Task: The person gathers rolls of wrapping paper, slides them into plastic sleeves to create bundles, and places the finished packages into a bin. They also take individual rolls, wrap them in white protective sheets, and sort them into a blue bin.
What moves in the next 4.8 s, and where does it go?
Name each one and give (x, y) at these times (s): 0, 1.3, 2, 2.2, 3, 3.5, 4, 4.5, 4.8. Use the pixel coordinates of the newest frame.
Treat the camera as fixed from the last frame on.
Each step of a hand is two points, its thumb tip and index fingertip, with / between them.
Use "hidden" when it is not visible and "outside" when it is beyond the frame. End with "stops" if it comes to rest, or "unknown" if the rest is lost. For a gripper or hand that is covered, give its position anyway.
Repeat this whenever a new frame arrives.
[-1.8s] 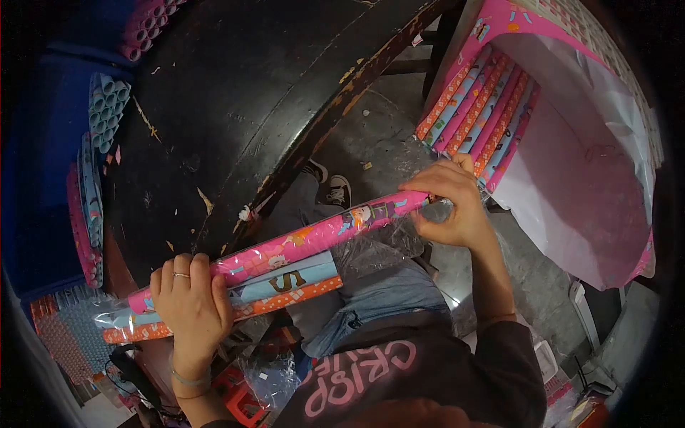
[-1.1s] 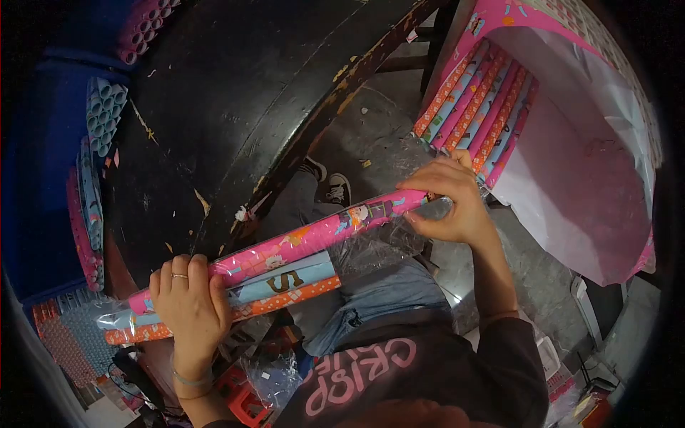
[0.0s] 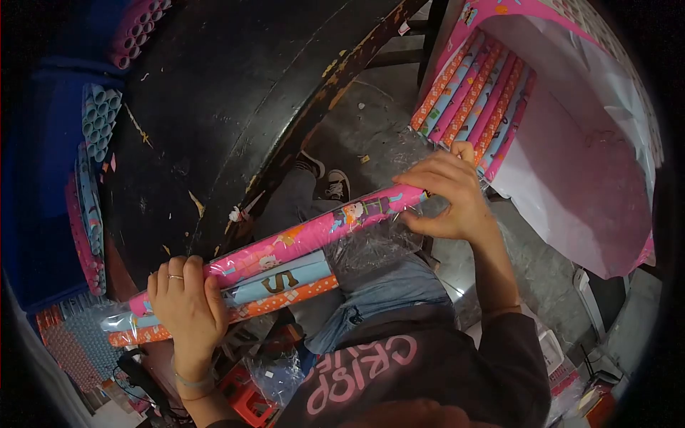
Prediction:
bundle of pink, blue and orange wrapping paper rolls in a clear sleeve: (265, 273) (263, 275) (261, 280) (263, 284) (236, 289) (219, 299) (218, 287) (145, 269) (146, 270)
left hand: (212, 275)/(196, 259) (211, 277)/(198, 261) (215, 277)/(199, 259) (213, 275)/(199, 259) (217, 275)/(202, 264) (216, 277)/(202, 277) (198, 273)/(189, 273) (131, 245)/(128, 229) (136, 261)/(125, 234)
right hand: (413, 209)/(405, 183) (421, 235)/(417, 224) (402, 253)/(379, 220) (449, 213)/(438, 191) (429, 251)/(406, 224) (418, 255)/(414, 257) (496, 172)/(494, 145) (350, 136)/(336, 97) (342, 134)/(330, 96)

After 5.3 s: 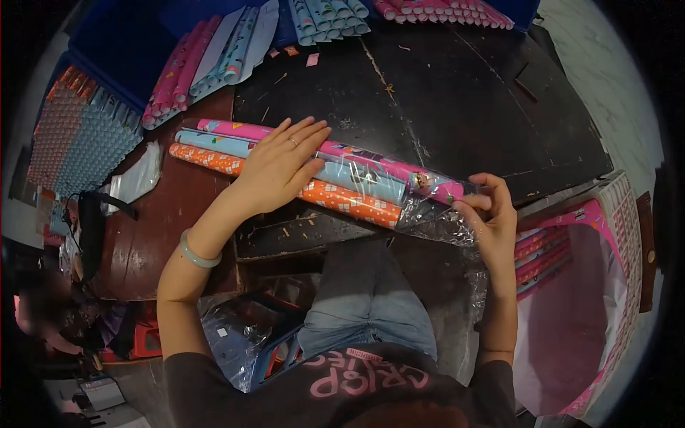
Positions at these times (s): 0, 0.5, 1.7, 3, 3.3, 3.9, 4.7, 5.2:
bundle of pink, blue and orange wrapping paper rolls in a clear sleeve: (302, 169) (288, 165) (305, 185) (308, 188) (308, 184) (306, 183) (300, 175) (303, 177)
left hand: (319, 162)/(323, 130) (322, 164)/(325, 131) (337, 185)/(353, 145) (339, 198)/(356, 155) (343, 199)/(355, 160) (345, 187)/(351, 151) (345, 193)/(353, 150) (350, 201)/(357, 158)
right hand: (459, 205)/(470, 183) (415, 188)/(422, 157) (433, 238)/(466, 212) (458, 292)/(458, 220) (391, 307)/(391, 224) (429, 274)/(457, 211) (433, 271)/(438, 249) (442, 257)/(436, 239)

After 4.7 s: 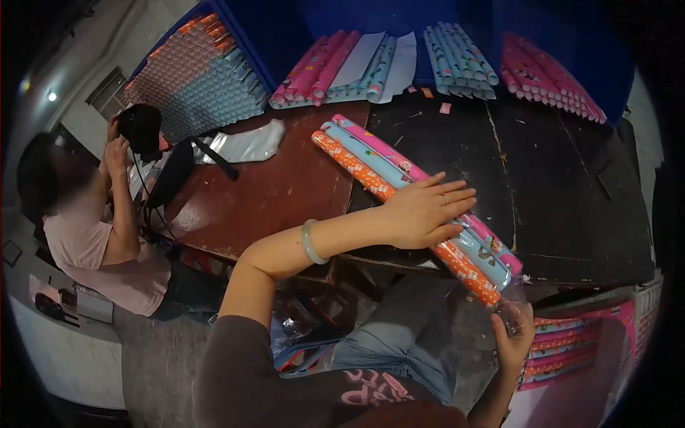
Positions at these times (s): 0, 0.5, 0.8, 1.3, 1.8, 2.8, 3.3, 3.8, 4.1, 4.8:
bundle of pink, blue and orange wrapping paper rolls in a clear sleeve: (422, 203) (420, 204) (417, 205) (418, 207) (441, 217) (451, 238) (508, 268) (476, 261) (511, 328) (574, 402)
right hand: (494, 320)/(505, 303) (506, 310)/(506, 294) (502, 308)/(500, 294) (505, 298)/(503, 278) (514, 317)/(527, 288) (553, 355)/(544, 351) (531, 332)/(540, 319) (545, 292)/(522, 310) (480, 373)/(483, 377) outside

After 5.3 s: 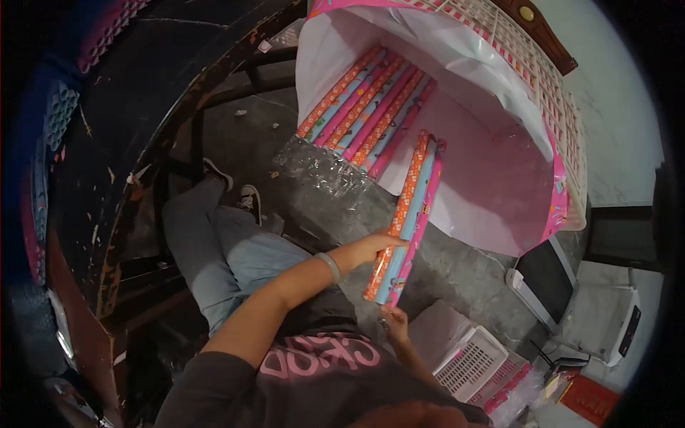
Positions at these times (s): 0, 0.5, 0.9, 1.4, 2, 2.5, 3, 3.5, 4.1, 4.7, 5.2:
bundle of pink, blue and orange wrapping paper rolls in a clear sleeve: (408, 219) (411, 139) (375, 136) (375, 136) hidden hidden hidden hidden hidden hidden hidden
light blue patterned wrapping paper roll: (38, 181) (38, 181) (38, 181) (38, 181) (38, 181) (35, 182) (41, 176) (60, 210) (94, 232) (97, 239) (95, 239)
left hand: (408, 243)/(411, 238) (363, 226)/(361, 224) (332, 225)/(337, 225) (168, 309)/(172, 286) (45, 278)/(44, 273) (46, 280)/(44, 273) (48, 279)/(46, 272) (57, 266)/(49, 253) (83, 259)/(73, 231) stops
right hand: (382, 308)/(382, 316) (383, 208)/(379, 209) (391, 194)/(388, 196) (332, 176)/(327, 176) (43, 250)/(43, 239) (42, 213)/(37, 199) (49, 198)/(40, 193) (90, 226)/(76, 239) (127, 183)/(98, 198) (126, 213)/(107, 212) (127, 207)/(102, 213)

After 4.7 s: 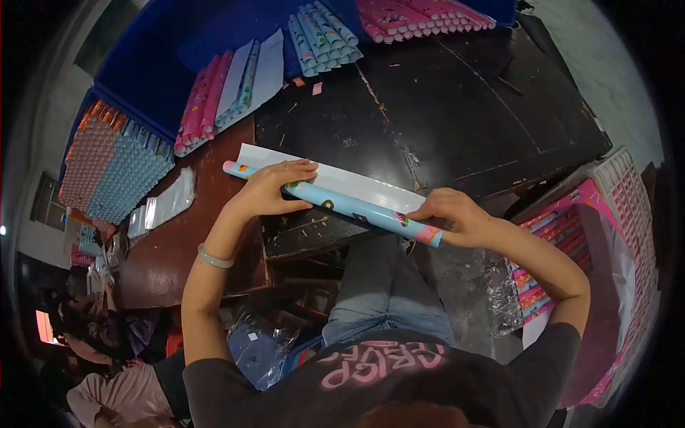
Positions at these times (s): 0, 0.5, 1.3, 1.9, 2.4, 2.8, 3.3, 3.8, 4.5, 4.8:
light blue patterned wrapping paper roll: (332, 202) (332, 202) (349, 195) (356, 170) (332, 169) (288, 129) (283, 24) (291, 68) (295, 63) (289, 43)
left hand: (303, 206)/(314, 175) (307, 208)/(314, 174) (320, 201)/(320, 178) (338, 157)/(346, 132) (295, 175)/(293, 161) (256, 141)/(247, 138) (304, 82)/(290, 102) (330, 105)/(317, 118) (337, 117)/(324, 130) (338, 121)/(328, 131)
right hand: (429, 233)/(414, 217) (436, 231)/(419, 219) (466, 214)/(450, 202) (388, 199)/(381, 164) (379, 184)/(382, 176) (411, 143)/(400, 125) outside (180, 57)/(211, 46) (206, 74)/(228, 66) (208, 74)/(232, 70)

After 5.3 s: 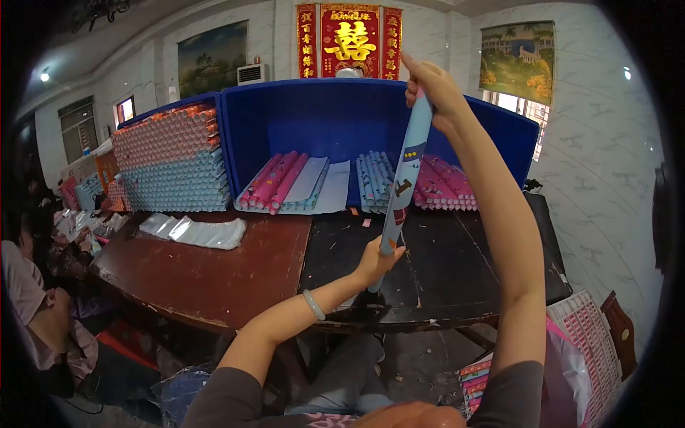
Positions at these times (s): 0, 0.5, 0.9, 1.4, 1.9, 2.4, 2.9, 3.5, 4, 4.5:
light blue patterned wrapping paper roll: (402, 187) (397, 186) (394, 196) (339, 262) (342, 269) (334, 272) (316, 274) (328, 275) (341, 275) (341, 275)
left hand: (405, 249)/(393, 253) (401, 246)/(391, 248) (369, 234)/(365, 227) (312, 274)/(310, 264) (322, 277)/(327, 260) (328, 281)/(336, 265) (325, 280)/(329, 272) (319, 283)/(323, 277) (325, 282)/(331, 271) (326, 281)/(332, 271)
right hand: (403, 52)/(415, 75) (378, 73)/(382, 77) (411, 195)/(380, 142) (367, 273)/(354, 256) (363, 277)/(355, 262) (353, 279)/(346, 265) (296, 220)/(294, 214) (277, 205)/(278, 201) stops

